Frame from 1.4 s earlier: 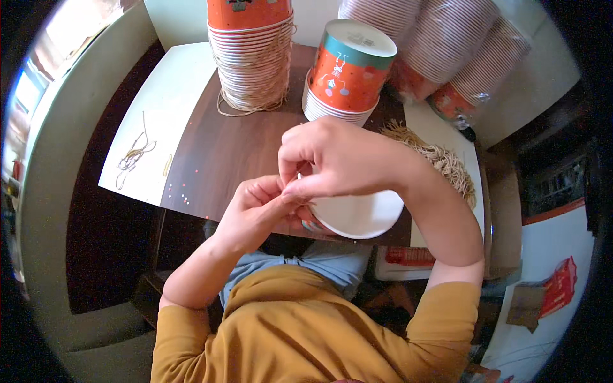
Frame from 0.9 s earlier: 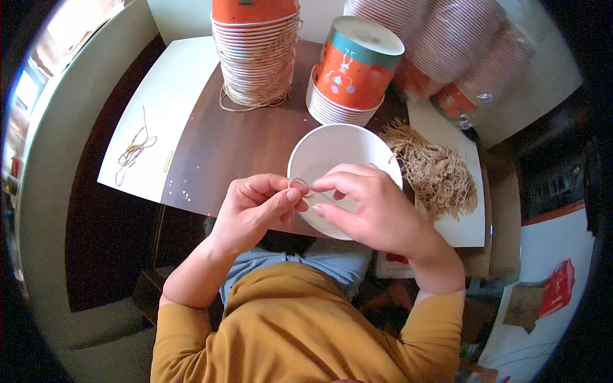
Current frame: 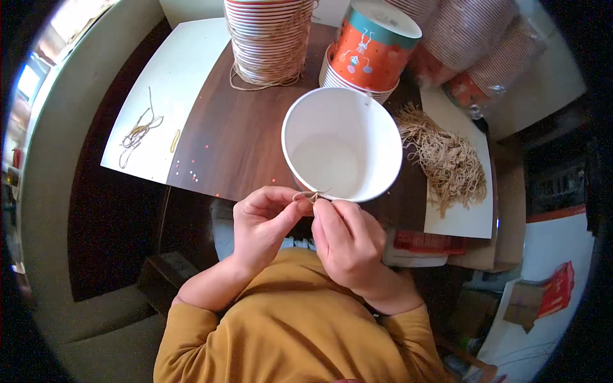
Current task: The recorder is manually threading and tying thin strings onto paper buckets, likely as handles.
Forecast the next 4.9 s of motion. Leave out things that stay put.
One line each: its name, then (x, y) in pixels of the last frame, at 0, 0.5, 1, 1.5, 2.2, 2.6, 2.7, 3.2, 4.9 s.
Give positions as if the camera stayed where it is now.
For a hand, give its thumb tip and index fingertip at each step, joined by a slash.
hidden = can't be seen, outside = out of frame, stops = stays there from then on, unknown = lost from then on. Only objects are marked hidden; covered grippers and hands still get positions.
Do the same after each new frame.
paper bucket with white interior: (341, 146) (289, 129) (258, 127) (240, 131) (242, 131) (244, 133) (242, 130) (255, 120) (250, 117)
thin beige string: (312, 195) (300, 171) (274, 170) (258, 170) (257, 174) (256, 176) (237, 165) (252, 164) (249, 137)
left hand: (298, 203)/(300, 196) (291, 199)/(287, 194) (269, 193)/(265, 188) (264, 194)/(259, 188) (260, 204)/(261, 194) (245, 203)/(243, 197) (245, 202)/(240, 200) (245, 191)/(244, 190) (240, 187)/(237, 188)
right hand: (322, 213)/(322, 199) (307, 200)/(310, 185) (281, 195)/(273, 185) (280, 185)/(272, 187) (273, 188)/(262, 184) (280, 180)/(270, 184) (279, 180)/(270, 185) (281, 188)/(287, 167) (259, 180)/(255, 170)

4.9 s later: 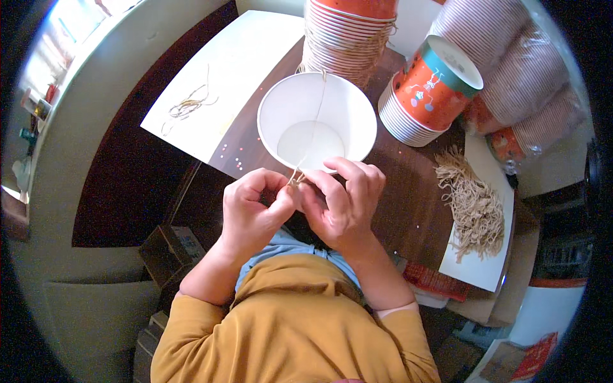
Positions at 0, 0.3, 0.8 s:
paper bucket with white interior: (317, 124) (313, 133) (320, 137)
left hand: (289, 189)/(286, 188) (287, 199)/(284, 200) (285, 204)/(281, 205)
right hand: (310, 187)/(311, 177) (302, 196)/(303, 190) (307, 198)/(308, 190)

